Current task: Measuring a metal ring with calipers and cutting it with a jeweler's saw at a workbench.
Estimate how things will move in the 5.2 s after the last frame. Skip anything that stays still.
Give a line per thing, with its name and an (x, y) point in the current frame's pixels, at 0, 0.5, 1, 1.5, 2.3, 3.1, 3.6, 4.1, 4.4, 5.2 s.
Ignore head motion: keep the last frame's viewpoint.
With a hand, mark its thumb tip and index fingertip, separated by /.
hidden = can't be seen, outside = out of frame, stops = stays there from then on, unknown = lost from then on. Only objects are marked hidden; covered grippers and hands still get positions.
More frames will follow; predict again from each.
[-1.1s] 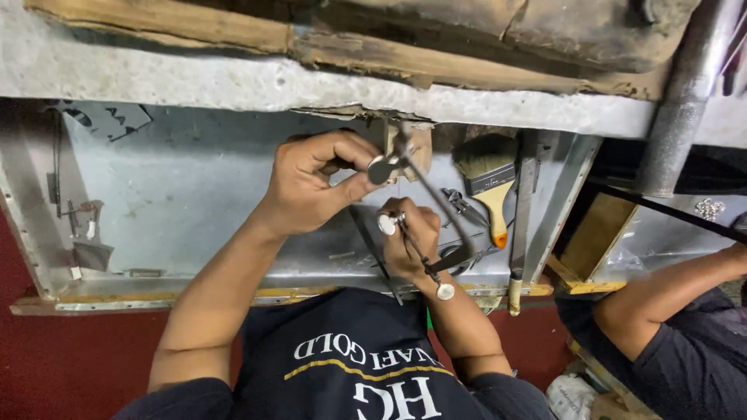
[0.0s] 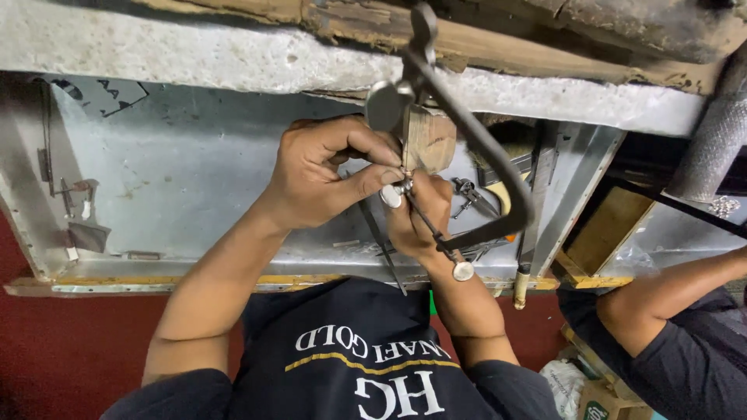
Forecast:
jeweler's saw: (476, 142) (462, 152) (469, 155) (462, 162) (427, 206) (416, 210) (419, 214) (420, 211) (415, 196) (429, 183)
left hand: (400, 177)/(394, 165) (393, 200)/(389, 164) (396, 183)/(392, 161) (396, 180)/(390, 164) (391, 224)/(390, 160) (394, 223)/(392, 160) (395, 192)/(389, 160) (394, 180)/(390, 166) (397, 184)/(393, 167) (393, 208)/(385, 162)
right hand: (399, 185)/(389, 187) (399, 186)/(392, 194) (396, 191)/(390, 193) (396, 185)/(388, 183) (397, 201)/(389, 200) (395, 206)/(389, 209) (395, 209)/(390, 206) (396, 212)/(388, 206) (390, 193)/(386, 194) (399, 193)/(396, 195)

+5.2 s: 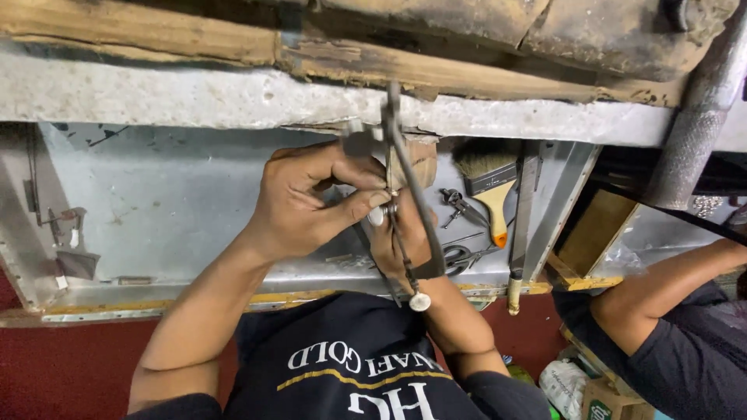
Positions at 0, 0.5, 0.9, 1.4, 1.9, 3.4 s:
left hand: (381, 227)/(370, 182) (383, 221)/(373, 188) (384, 212)/(378, 184) (383, 205)/(379, 190) (382, 199)/(377, 193) (378, 198)/(366, 197)

